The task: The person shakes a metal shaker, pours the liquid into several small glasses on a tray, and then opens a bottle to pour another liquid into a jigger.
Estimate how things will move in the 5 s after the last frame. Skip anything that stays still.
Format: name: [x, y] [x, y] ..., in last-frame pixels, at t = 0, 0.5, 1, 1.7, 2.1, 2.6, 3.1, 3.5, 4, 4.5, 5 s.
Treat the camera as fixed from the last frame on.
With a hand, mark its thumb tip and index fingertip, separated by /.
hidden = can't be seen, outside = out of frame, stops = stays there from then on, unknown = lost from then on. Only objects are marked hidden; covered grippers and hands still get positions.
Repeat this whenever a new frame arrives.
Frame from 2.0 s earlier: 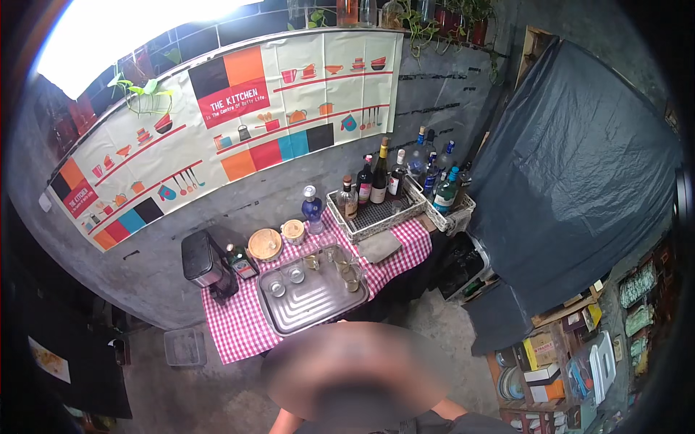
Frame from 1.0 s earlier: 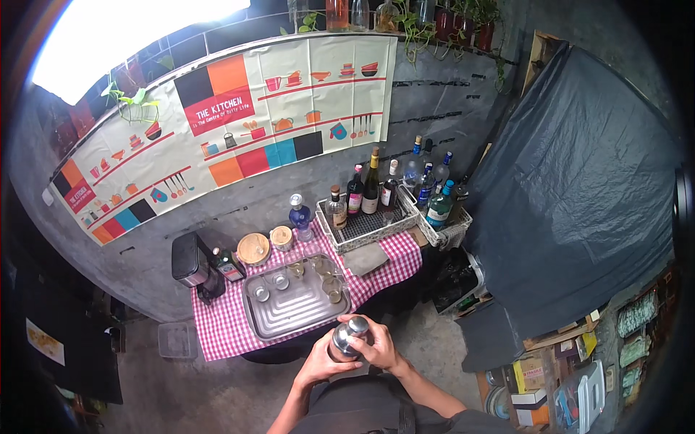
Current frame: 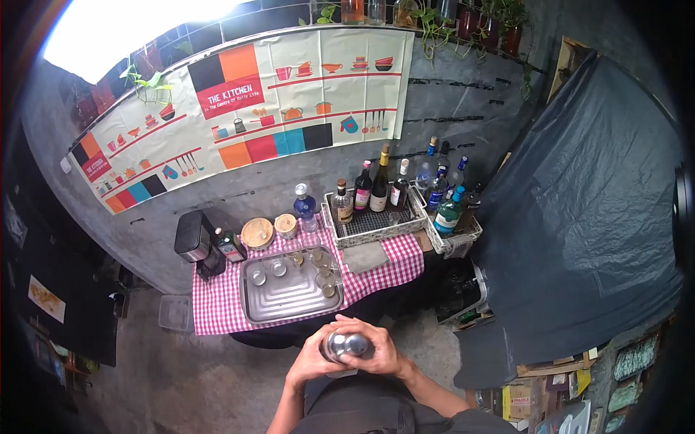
steel cocktail shaker cup: [333, 348] [330, 341] [314, 342] [302, 337] [298, 341] [299, 339] [301, 340] [300, 342] [298, 340] [302, 343] [298, 338]
domed steel shaker lid: [354, 345] [349, 323] [316, 334] [308, 321] [300, 331] [315, 331] [306, 324] [304, 337] [316, 334] [303, 337] [316, 333]
left hand: [353, 364]/[346, 329] [348, 364]/[340, 329] [333, 361]/[329, 327] [319, 360]/[316, 324] [314, 362]/[313, 326] [312, 361]/[310, 323] [319, 362]/[318, 326] [317, 361]/[318, 326] [315, 362]/[315, 325] [316, 366]/[319, 332] [313, 362]/[312, 324]
right hand: [343, 354]/[339, 327] [341, 333]/[340, 313] [309, 342]/[309, 317] [299, 333]/[301, 310] [293, 342]/[292, 314] [305, 341]/[304, 314] [299, 337]/[299, 313] [297, 349]/[291, 321] [307, 346]/[302, 320] [299, 350]/[291, 322] [310, 347]/[304, 320]

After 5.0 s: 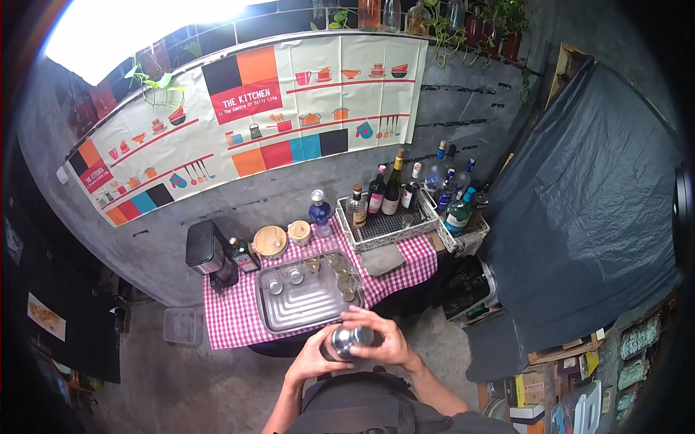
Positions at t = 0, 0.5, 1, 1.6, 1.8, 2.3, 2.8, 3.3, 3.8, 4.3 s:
steel cocktail shaker cup: [338, 345] [341, 348] [336, 346] [334, 351] [338, 348] [324, 349] [318, 345] [296, 351] [296, 349] [290, 353]
domed steel shaker lid: [358, 337] [346, 337] [355, 340] [352, 350] [347, 333] [344, 348] [327, 330] [313, 352] [301, 337] [303, 355]
left hand: [353, 366]/[348, 330] [357, 367]/[354, 331] [352, 365]/[347, 329] [350, 371]/[347, 334] [354, 369]/[351, 334] [341, 368]/[336, 327] [335, 368]/[331, 329] [312, 372]/[313, 336] [310, 374]/[313, 336] [305, 375]/[309, 339]
right hand: [353, 352]/[346, 326] [343, 353]/[335, 326] [351, 354]/[342, 324] [345, 362]/[333, 332] [341, 349]/[334, 319] [335, 362]/[324, 332] [318, 348]/[313, 321] [303, 365]/[297, 336] [290, 353]/[290, 323] [294, 366]/[289, 336]

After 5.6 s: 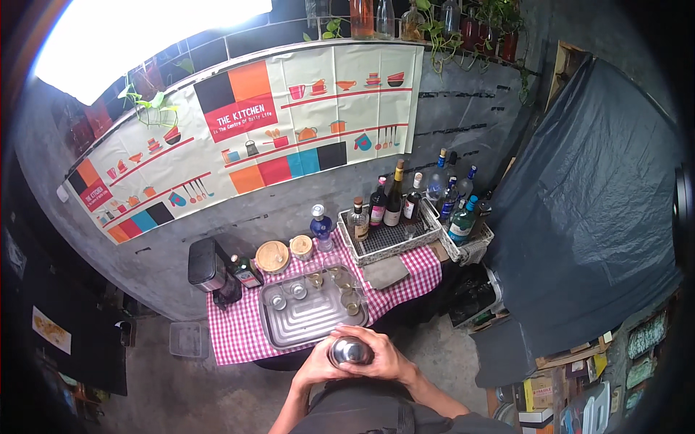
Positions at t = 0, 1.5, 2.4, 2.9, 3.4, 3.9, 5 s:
steel cocktail shaker cup: [344, 355] [339, 356] [341, 359] [359, 362] [365, 362] [366, 363] [384, 362]
domed steel shaker lid: [352, 350] [347, 342] [362, 351] [365, 360] [378, 344] [380, 359] [399, 345]
left hand: [358, 373]/[354, 338] [354, 379]/[352, 343] [356, 379]/[348, 342] [375, 382]/[370, 349] [381, 378]/[369, 348] [383, 374]/[370, 344] [399, 379]/[388, 347]
right hand: [345, 360]/[343, 322] [336, 358]/[340, 321] [346, 362]/[350, 324] [355, 374]/[351, 333] [363, 362]/[358, 328] [369, 370]/[359, 340] [384, 363]/[378, 334]

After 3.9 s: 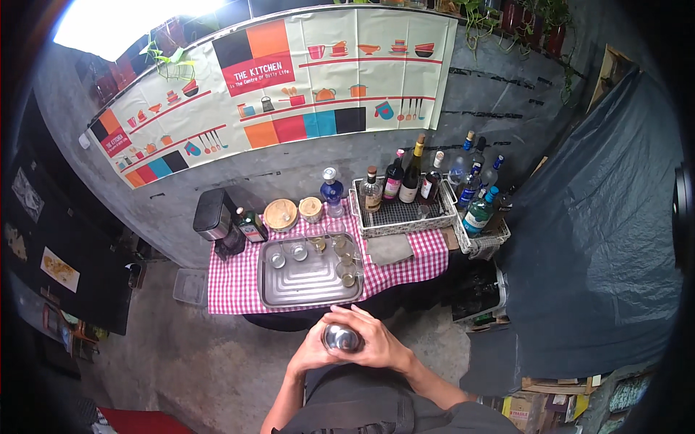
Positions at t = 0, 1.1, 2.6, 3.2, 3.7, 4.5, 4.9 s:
steel cocktail shaker cup: [337, 339] [356, 342] [369, 293] [384, 292] [379, 283] [383, 270] [389, 264]
domed steel shaker lid: [345, 339] [368, 329] [382, 291] [399, 267] [426, 268] [392, 217] [396, 217]
left hand: [353, 355]/[348, 320] [368, 364]/[367, 328] [381, 313]/[381, 288] [383, 308]/[396, 279] [383, 299]/[386, 268] [396, 282]/[382, 255] [398, 279]/[382, 254]
right hand: [336, 346]/[333, 313] [354, 344]/[355, 311] [359, 297]/[369, 275] [379, 278]/[384, 259] [432, 251]/[426, 257] [394, 220]/[402, 216] [381, 280]/[385, 246]

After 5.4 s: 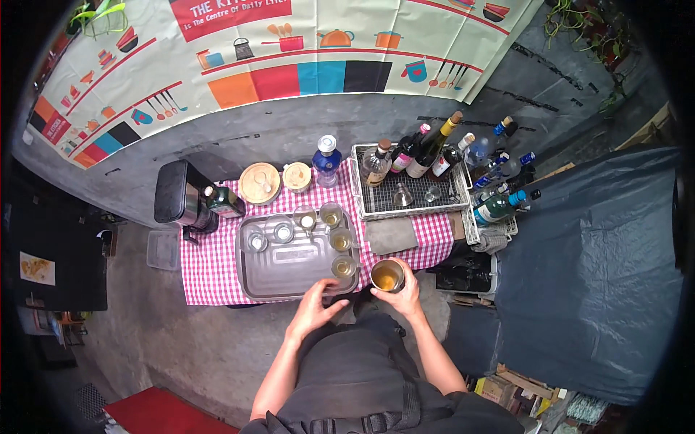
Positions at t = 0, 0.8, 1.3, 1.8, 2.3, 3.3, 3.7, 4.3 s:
steel cocktail shaker cup: [387, 277] [367, 270] [364, 268] [363, 268] [366, 265] [361, 240] [361, 239] [356, 215]
left hand: [346, 304]/[335, 284] [300, 303]/[289, 279] [301, 301]/[290, 279] stops
right hand: [372, 290]/[391, 260] [360, 285]/[371, 255] [361, 283]/[369, 253] [361, 282]/[367, 252] [360, 282]/[369, 250] [359, 257]/[364, 223] [359, 255]/[366, 222] [351, 232]/[364, 199]

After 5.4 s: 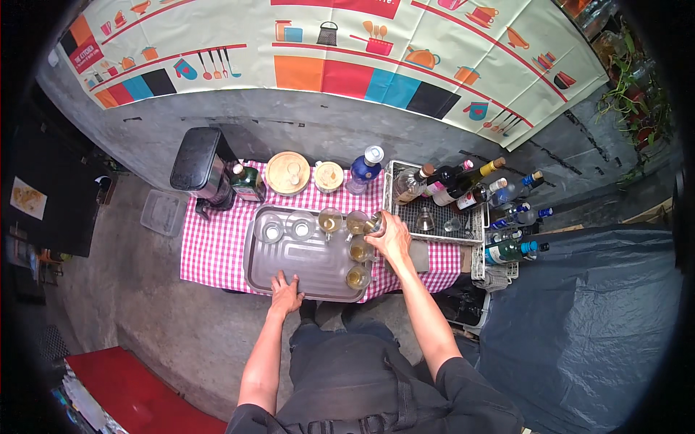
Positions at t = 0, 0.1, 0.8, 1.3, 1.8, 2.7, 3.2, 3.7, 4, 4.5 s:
steel cocktail shaker cup: [376, 225] [375, 224] [354, 216] [347, 217] [352, 214] [380, 225] [374, 224] [382, 232] [383, 245] [379, 248]
right hand: [367, 240]/[384, 210] [367, 240]/[384, 210] [348, 234]/[361, 200] [345, 233]/[353, 201] [346, 233]/[360, 200] [372, 241]/[391, 211] [367, 240]/[381, 209] [373, 248]/[389, 217] [376, 261]/[389, 230] [374, 265]/[386, 234]

